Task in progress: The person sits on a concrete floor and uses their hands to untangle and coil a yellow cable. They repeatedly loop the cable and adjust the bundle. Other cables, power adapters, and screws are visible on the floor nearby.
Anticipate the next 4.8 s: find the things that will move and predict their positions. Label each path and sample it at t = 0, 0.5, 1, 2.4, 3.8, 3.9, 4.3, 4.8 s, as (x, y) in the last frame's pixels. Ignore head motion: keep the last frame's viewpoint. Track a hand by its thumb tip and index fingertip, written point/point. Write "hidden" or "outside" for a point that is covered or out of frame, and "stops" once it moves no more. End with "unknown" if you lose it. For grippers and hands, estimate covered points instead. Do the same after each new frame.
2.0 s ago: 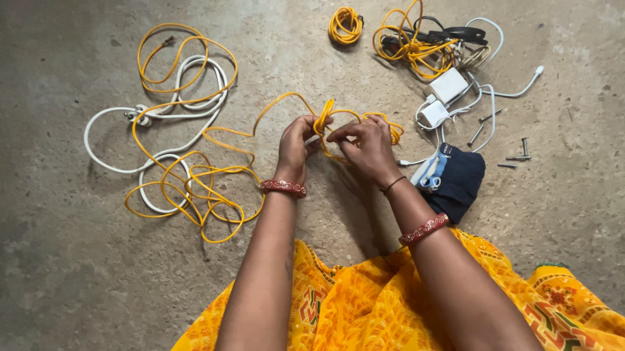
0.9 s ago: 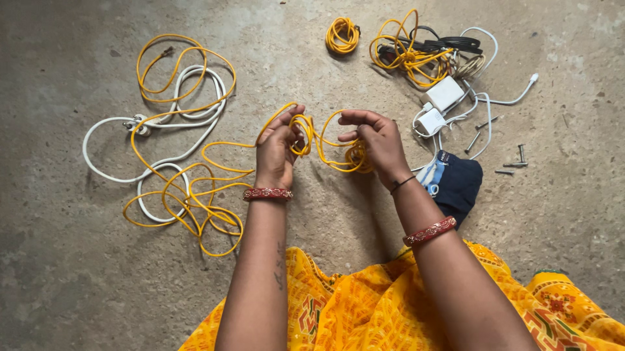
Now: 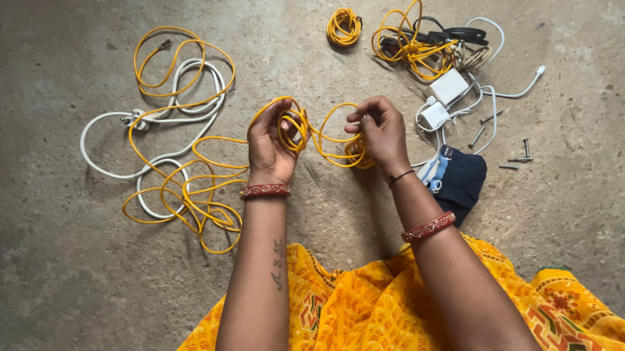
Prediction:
long yellow cable: (322, 139) (331, 128) (350, 122) (336, 148) (359, 139) (361, 137) (364, 137) (349, 119)
left hand: (273, 103)/(283, 100) (295, 104)/(318, 96) (316, 113)/(315, 106) (313, 107)/(322, 117) (333, 118)/(340, 121) (329, 116)/(334, 109) (329, 147)/(326, 116) (265, 129)/(266, 111)
right hand: (364, 113)/(357, 107) (340, 111)/(326, 117) (376, 99)/(361, 113) (339, 106)/(336, 128) (355, 106)/(348, 117) (366, 98)/(357, 115) (398, 78)/(389, 101) (401, 104)/(396, 104)

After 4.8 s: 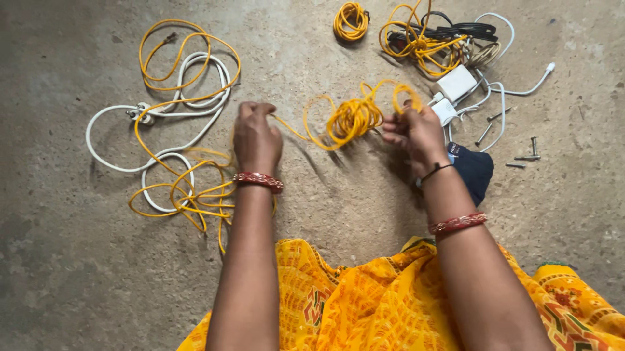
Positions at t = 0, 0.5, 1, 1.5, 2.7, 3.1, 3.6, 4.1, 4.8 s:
long yellow cable: (353, 119) (350, 128) (337, 119) (343, 102) (366, 127) (367, 137) (341, 136) (343, 131) (337, 131)
left hand: (270, 127)/(271, 109) (321, 135)/(312, 123) (302, 95)/(312, 99) (312, 108)/(323, 102) (276, 110)/(273, 107) (269, 119)/(268, 113) (321, 116)/(315, 90) (286, 135)/(279, 112) (251, 117)/(242, 107)
right hand: (406, 105)/(401, 104) (397, 110)/(396, 98) (342, 144)/(343, 105) (333, 122)/(335, 114) (389, 89)/(385, 85) (371, 101)/(370, 96) (335, 120)/(330, 112) (342, 116)/(336, 110) (334, 124)/(328, 112)

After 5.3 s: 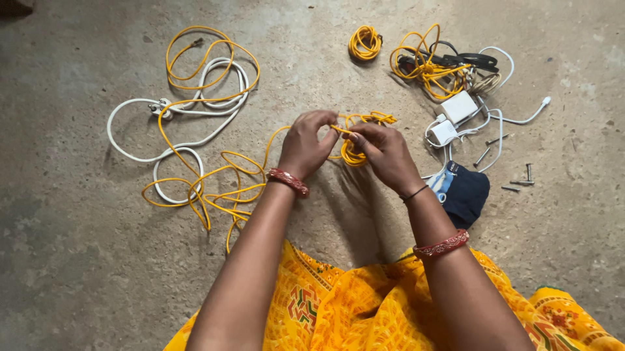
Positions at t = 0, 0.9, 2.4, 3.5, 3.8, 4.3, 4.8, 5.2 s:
long yellow cable: (353, 148) (359, 143) (357, 143) (355, 142) (353, 141) (354, 143) (361, 133) (359, 133)
left hand: (336, 129)/(335, 121) (324, 130)/(317, 128) (279, 127)/(273, 125) (293, 129)/(286, 129) (300, 140)/(293, 137) (329, 133)/(328, 130) (290, 116)/(289, 112) (307, 129)/(303, 120)
right hand: (353, 138)/(349, 130) (374, 146)/(359, 134) (366, 140)/(361, 134) (363, 142)/(369, 129) (360, 144)/(364, 127) (354, 150)/(363, 137) (379, 142)/(381, 137) (368, 152)/(371, 147)

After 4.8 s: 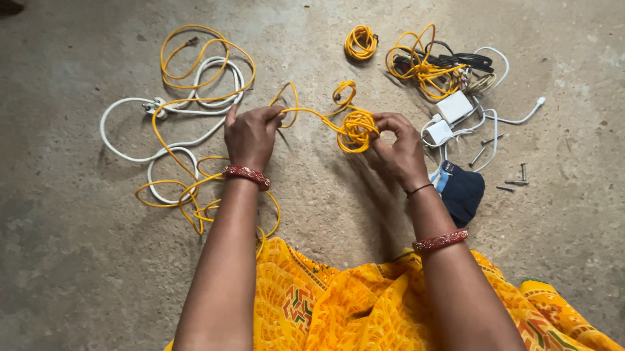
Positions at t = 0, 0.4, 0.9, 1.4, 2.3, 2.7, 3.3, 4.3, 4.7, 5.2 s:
long yellow cable: (356, 131) (355, 131) (350, 140) (345, 141) (353, 140) (367, 137) (360, 129) (367, 129) (364, 122) (359, 122)
left hand: (285, 114)/(284, 110) (303, 127)/(299, 118) (325, 136)/(325, 111) (316, 136)/(322, 128) (329, 143)/(315, 145) (331, 139)/(317, 145) (323, 123)/(316, 127) (340, 126)/(334, 127) (324, 121)/(319, 124) (299, 109)/(294, 111)
right hand: (374, 139)/(376, 135) (363, 150)/(366, 145) (360, 156)/(365, 153) (359, 138)/(372, 125) (360, 151)/(376, 140) (375, 142)/(392, 135) (328, 160)/(325, 149) (337, 174)/(349, 159) (367, 168)/(370, 158) (393, 140)/(389, 124)

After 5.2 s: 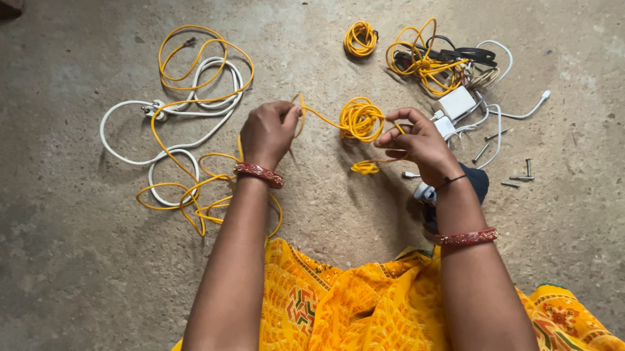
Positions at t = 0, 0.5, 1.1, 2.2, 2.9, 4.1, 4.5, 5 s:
long yellow cable: (360, 119) (339, 120) (333, 136) (331, 134) (341, 110) (322, 100) (312, 98) (325, 98)
left hand: (299, 107)/(295, 110) (269, 97)/(264, 100) (271, 113)/(273, 107) (327, 129)/(324, 112) (333, 120)/(329, 114) (315, 109)/(308, 105) (307, 115)/(297, 104) (324, 120)/(320, 108)
right hand: (395, 137)/(391, 121) (392, 127)/(390, 130) (384, 120)/(373, 124) (364, 135)/(368, 138) (354, 139)/(359, 142) (363, 138)/(356, 141) (362, 134)/(365, 141) (364, 133)/(372, 140)

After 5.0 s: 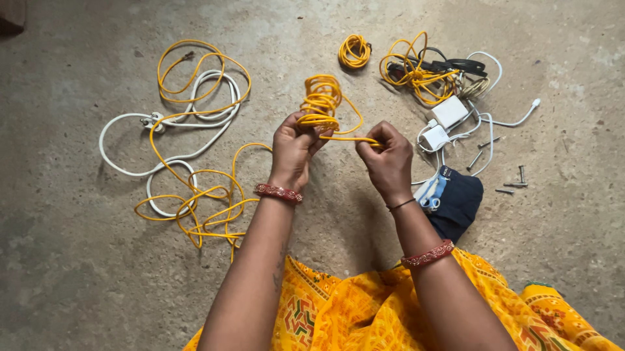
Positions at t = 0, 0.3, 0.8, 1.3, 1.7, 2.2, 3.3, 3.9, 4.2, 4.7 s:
long yellow cable: (320, 105) (296, 100) (284, 98) (298, 104) (303, 105) (313, 112) (334, 116) (335, 122) (339, 118) (340, 125)
left hand: (320, 127)/(316, 115) (295, 119)/(288, 111) (285, 118)/(276, 108) (298, 123)/(291, 113) (299, 123)/(292, 116) (312, 126)/(300, 105) (345, 128)/(350, 127) (367, 134)/(355, 142) (348, 117)/(348, 123) (345, 125)/(338, 125)
right hand: (359, 139)/(368, 146) (365, 150)/(367, 138) (367, 142)/(360, 137) (376, 134)/(373, 132) (367, 153)/(355, 137) (381, 133)/(375, 120) (382, 123)/(376, 112) (377, 124)/(373, 122) (387, 118)/(384, 114) (367, 123)/(357, 120)

